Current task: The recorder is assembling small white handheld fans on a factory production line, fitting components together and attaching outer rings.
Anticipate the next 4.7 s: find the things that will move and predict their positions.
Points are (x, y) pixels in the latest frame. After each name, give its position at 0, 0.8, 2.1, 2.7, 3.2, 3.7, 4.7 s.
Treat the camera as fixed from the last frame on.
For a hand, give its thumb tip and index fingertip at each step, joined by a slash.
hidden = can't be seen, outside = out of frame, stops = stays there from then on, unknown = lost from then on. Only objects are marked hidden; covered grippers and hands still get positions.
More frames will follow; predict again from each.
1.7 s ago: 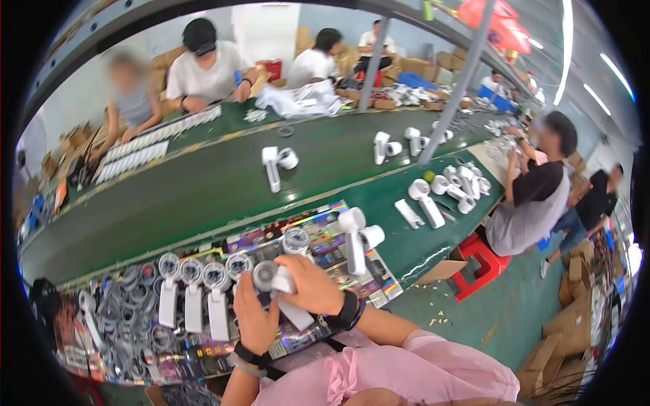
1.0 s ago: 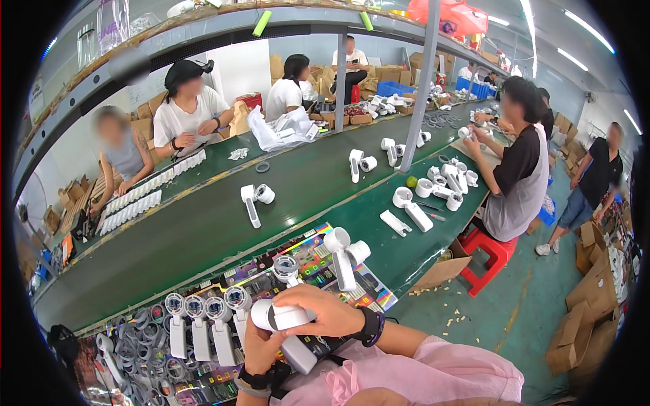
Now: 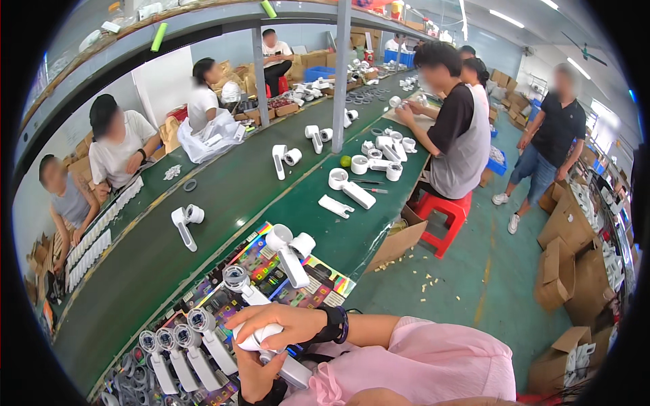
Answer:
white handheld fan: (273, 353) (285, 346) (285, 329) hidden outside (111, 405) (111, 405)
white handheld fan: (246, 287) (246, 287) (246, 287) (246, 287) (246, 287) (246, 287) (245, 310)
left hand: (285, 355)/(250, 327) (298, 345)/(273, 323) (296, 343)/(285, 330) unknown
right hand: (264, 348)/(240, 339) (258, 312)/(254, 318) (260, 291)/(259, 295) (274, 295)/(278, 304) (278, 304)/(281, 303) (275, 311)/(276, 288) (277, 317)/(267, 304)

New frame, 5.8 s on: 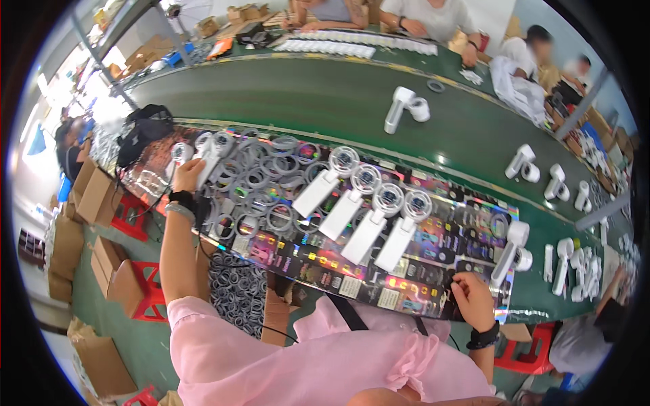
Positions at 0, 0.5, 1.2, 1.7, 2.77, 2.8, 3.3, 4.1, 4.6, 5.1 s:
white handheld fan: (211, 157) (191, 162) hidden hidden hidden hidden (225, 173) stops
white handheld fan: (402, 108) (402, 108) (386, 104) (388, 104) (483, 280) (480, 281) (455, 277) (459, 277) (450, 265) (453, 279)
left hand: (202, 163)/(200, 162) (192, 164)/(187, 164) (360, 107)/(352, 101) (372, 109)/(366, 109) (446, 285)/(450, 250) (447, 284)/(451, 251) (453, 280)/(449, 263) (446, 298)/(459, 258) (446, 276)/(447, 249) (443, 294)/(451, 263)
right hand: (455, 287)/(458, 280) (447, 289)/(452, 281) (435, 296)/(443, 291) (435, 295)/(440, 286) (472, 295)/(499, 268) (474, 295)/(502, 269) (482, 274)/(483, 252) (480, 298)/(495, 274) (485, 263)/(485, 241) (484, 284)/(487, 262)

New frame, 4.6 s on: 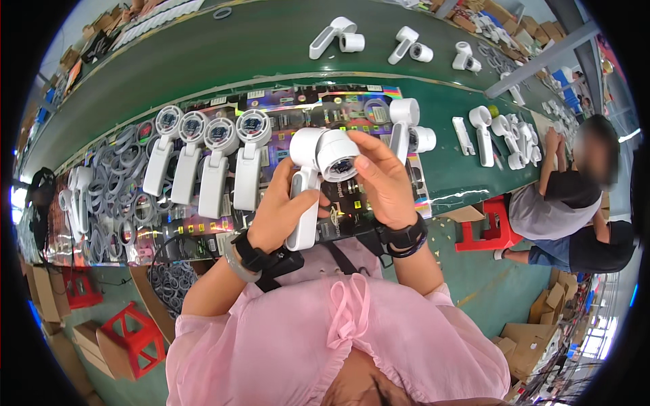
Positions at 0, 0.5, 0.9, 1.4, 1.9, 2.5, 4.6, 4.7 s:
white handheld fan: (313, 178) (321, 193) (314, 208) (302, 229) (293, 231) (291, 242) (137, 162) (137, 162)
left hand: (317, 192)/(312, 160) (323, 214)/(318, 174) (317, 237)/(306, 187) (304, 253)/(302, 216) (299, 241)/(306, 221) (302, 249)/(304, 226) (208, 196)/(214, 189) (229, 194)/(237, 188)
right hand: (358, 159)/(351, 134) (366, 186)/(359, 157) (361, 195)/(351, 171) (328, 195)/(303, 179) (317, 174)/(296, 185) (307, 185)/(294, 196) (343, 175)/(340, 165) (346, 169)/(342, 160)

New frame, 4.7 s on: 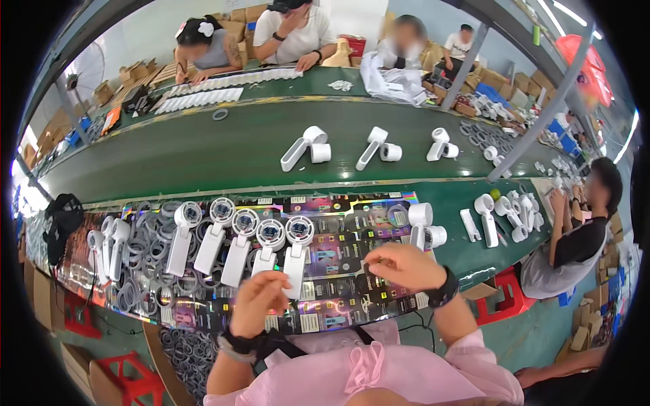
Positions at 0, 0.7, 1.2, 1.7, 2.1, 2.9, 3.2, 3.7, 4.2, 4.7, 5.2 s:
white handheld fan: (305, 148) (300, 149) (312, 256) (321, 303) (330, 307) (350, 303) (349, 304) (345, 302) (321, 302) (331, 309) (342, 324)
left hand: (277, 284)/(283, 280) (332, 289)/(340, 285) (338, 289)/(308, 244) (344, 296)/(318, 258) (348, 301)/(322, 267) (361, 313)/(344, 285) (359, 315)/(343, 286) (359, 318)/(342, 289) (332, 302)/(331, 282) (337, 306)/(344, 290) (331, 325)/(338, 313)
right hand: (374, 268)/(370, 261) (309, 160)/(319, 147) (346, 260)/(335, 224) (345, 299)/(346, 259) (352, 276)/(337, 250) (366, 264)/(346, 274) (367, 259)/(352, 268) (354, 268)/(343, 269) (354, 248)/(329, 248) (338, 264)/(323, 257) (332, 298)/(323, 277)

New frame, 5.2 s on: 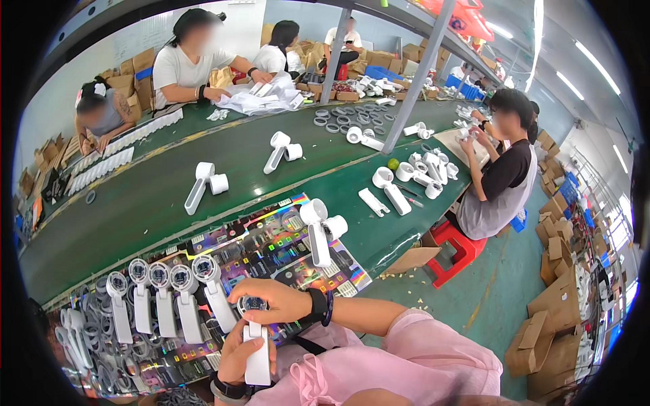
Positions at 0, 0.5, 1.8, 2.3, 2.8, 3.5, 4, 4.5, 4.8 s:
white handheld fan: (256, 337) (264, 326) (98, 319) stops
left hand: (260, 341)/(265, 329) (273, 338)/(258, 307) (100, 339)/(106, 339) (105, 338)/(103, 339) (197, 332)/(197, 319) (325, 353)/(312, 316) (246, 317)/(238, 290) (298, 312)/(289, 293) (293, 285)/(311, 271)
right hand: (250, 317)/(234, 300) (241, 283)/(246, 296) (258, 302)/(258, 299) (260, 301)/(259, 299) (243, 308)/(241, 307) (252, 340)/(250, 335) (271, 397)/(243, 388) (298, 393)/outside (278, 395)/outside

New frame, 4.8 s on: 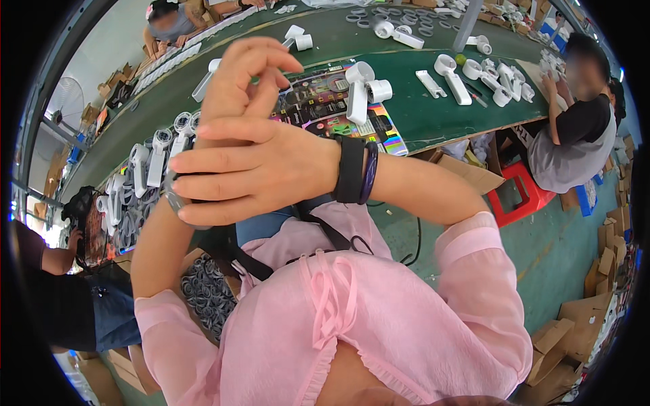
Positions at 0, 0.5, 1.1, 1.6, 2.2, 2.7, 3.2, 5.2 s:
white handheld fan: (204, 81) (204, 81) (204, 81) (191, 98) (208, 91) (214, 88) (197, 66) (234, 118)
right hand: (219, 198)/(195, 209) (577, 298)/(355, 179) (174, 72)/(178, 77) (205, 108)/(191, 88) (208, 90)/(208, 79) (222, 93)/(213, 76) (206, 77)/(201, 50) (238, 106)/(229, 80)

